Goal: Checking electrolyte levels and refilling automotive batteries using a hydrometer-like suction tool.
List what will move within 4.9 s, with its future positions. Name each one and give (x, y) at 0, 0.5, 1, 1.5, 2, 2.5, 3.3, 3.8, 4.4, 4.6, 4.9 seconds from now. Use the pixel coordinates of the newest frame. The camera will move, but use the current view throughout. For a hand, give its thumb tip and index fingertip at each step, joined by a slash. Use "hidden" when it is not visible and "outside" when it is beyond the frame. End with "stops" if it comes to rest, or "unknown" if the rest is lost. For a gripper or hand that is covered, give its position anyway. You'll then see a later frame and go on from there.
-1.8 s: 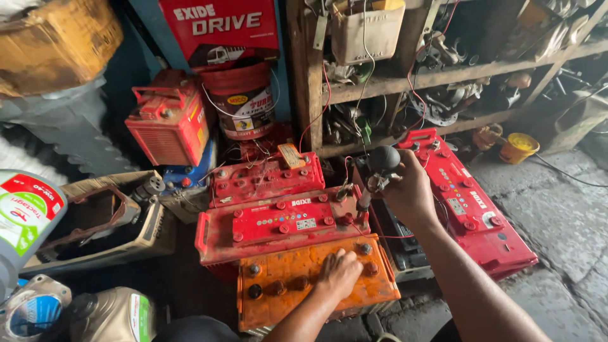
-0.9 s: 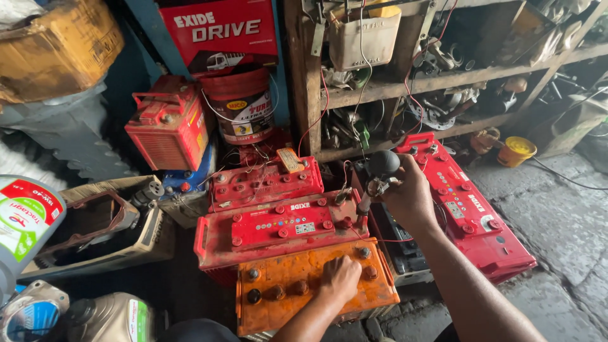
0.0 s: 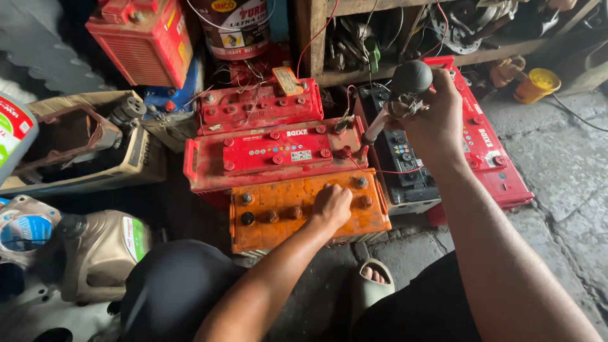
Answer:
hydrometer with black rubber bulb: (399, 102) (396, 97) (390, 95) (393, 92) (395, 93) (392, 91) (394, 92) stops
left hand: (341, 203)/(341, 202) (342, 198)/(345, 198) (362, 204)/(360, 199) (367, 188)/(363, 186) (361, 198)/(361, 198) (368, 200)/(370, 199) (362, 200)/(361, 194) (368, 205)/(365, 193) (359, 201)/(361, 199) stops
right hand: (394, 103)/(409, 75) (390, 100)/(406, 71) (386, 100)/(404, 74) (388, 96)/(407, 68) (389, 93)/(408, 62) (385, 95)/(404, 63) (387, 94)/(408, 63) stops

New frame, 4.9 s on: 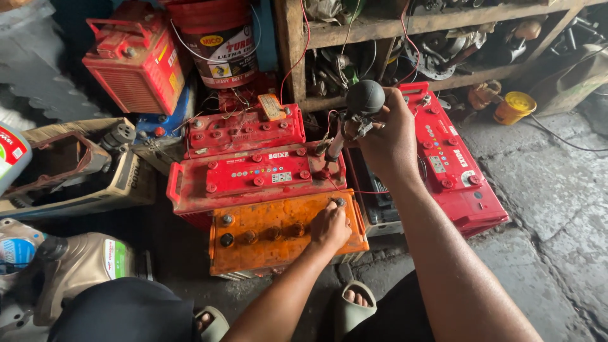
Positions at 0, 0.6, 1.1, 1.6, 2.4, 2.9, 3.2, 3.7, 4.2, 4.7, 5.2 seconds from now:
hydrometer with black rubber bulb: (354, 123) (354, 124) (358, 119) (332, 122) (310, 132) (306, 140) (305, 142) (308, 141) (312, 147) (311, 144) (316, 142)
red battery vent cap: (304, 175) (304, 175) (304, 175) (285, 175) (247, 186) hidden hidden hidden hidden hidden hidden
left hand: (344, 223)/(343, 220) (341, 233)/(344, 226) (319, 220)/(318, 219) (293, 179)/(297, 178) (257, 188)/(254, 184) (234, 203)/(231, 198) (232, 196)/(225, 192) (230, 196)/(224, 195) (226, 197)/(227, 195) (228, 197)/(228, 193) (232, 198)/(230, 192)
right hand: (349, 124)/(365, 97) (350, 129)/(363, 102) (353, 123)/(366, 97) (332, 118)/(338, 95) (319, 104)/(313, 106) (312, 119)/(306, 115) (311, 120)/(306, 116) (316, 121)/(308, 120) (322, 127)/(316, 125) (319, 126)/(315, 115) (324, 117)/(318, 110)

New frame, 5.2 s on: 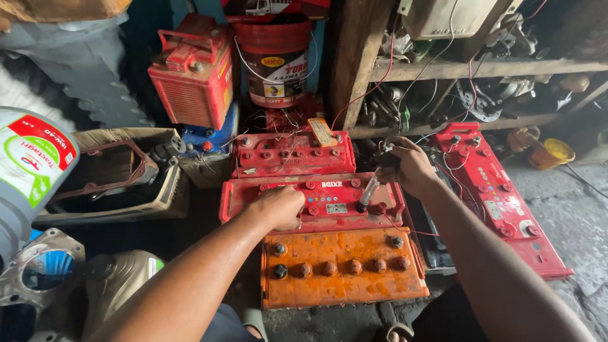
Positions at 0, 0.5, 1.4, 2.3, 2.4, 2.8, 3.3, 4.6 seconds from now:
hydrometer with black rubber bulb: (381, 171) (384, 172) (397, 164) (395, 162) (396, 162) (393, 162) (393, 163) (392, 168)
right hand: (394, 147)/(386, 139) (399, 135)/(392, 137) (415, 131)/(411, 135) (423, 118)/(403, 132) (426, 115)/(402, 131) (430, 113)/(401, 131) (425, 116)/(400, 132) (404, 138)/(400, 133)

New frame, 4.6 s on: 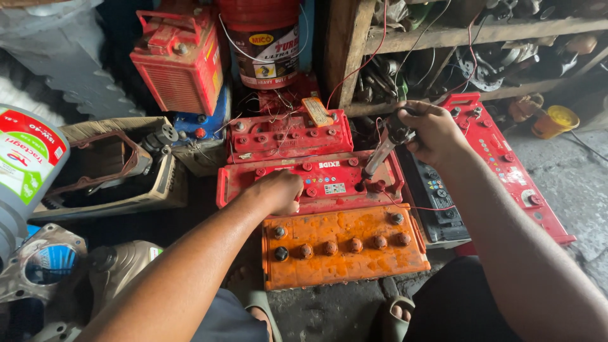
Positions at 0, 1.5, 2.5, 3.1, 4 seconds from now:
hydrometer with black rubber bulb: (389, 143) (386, 145) (378, 148) (380, 150) (398, 132)
left hand: (292, 206)/(285, 204) (298, 214)/(305, 208) (283, 196)/(288, 191) (283, 194)/(286, 190) (286, 190)/(287, 184)
right hand: (401, 110)/(397, 105) (395, 118)/(389, 109) (383, 121)/(374, 117) (384, 116)/(378, 119) (414, 91)/(404, 100)

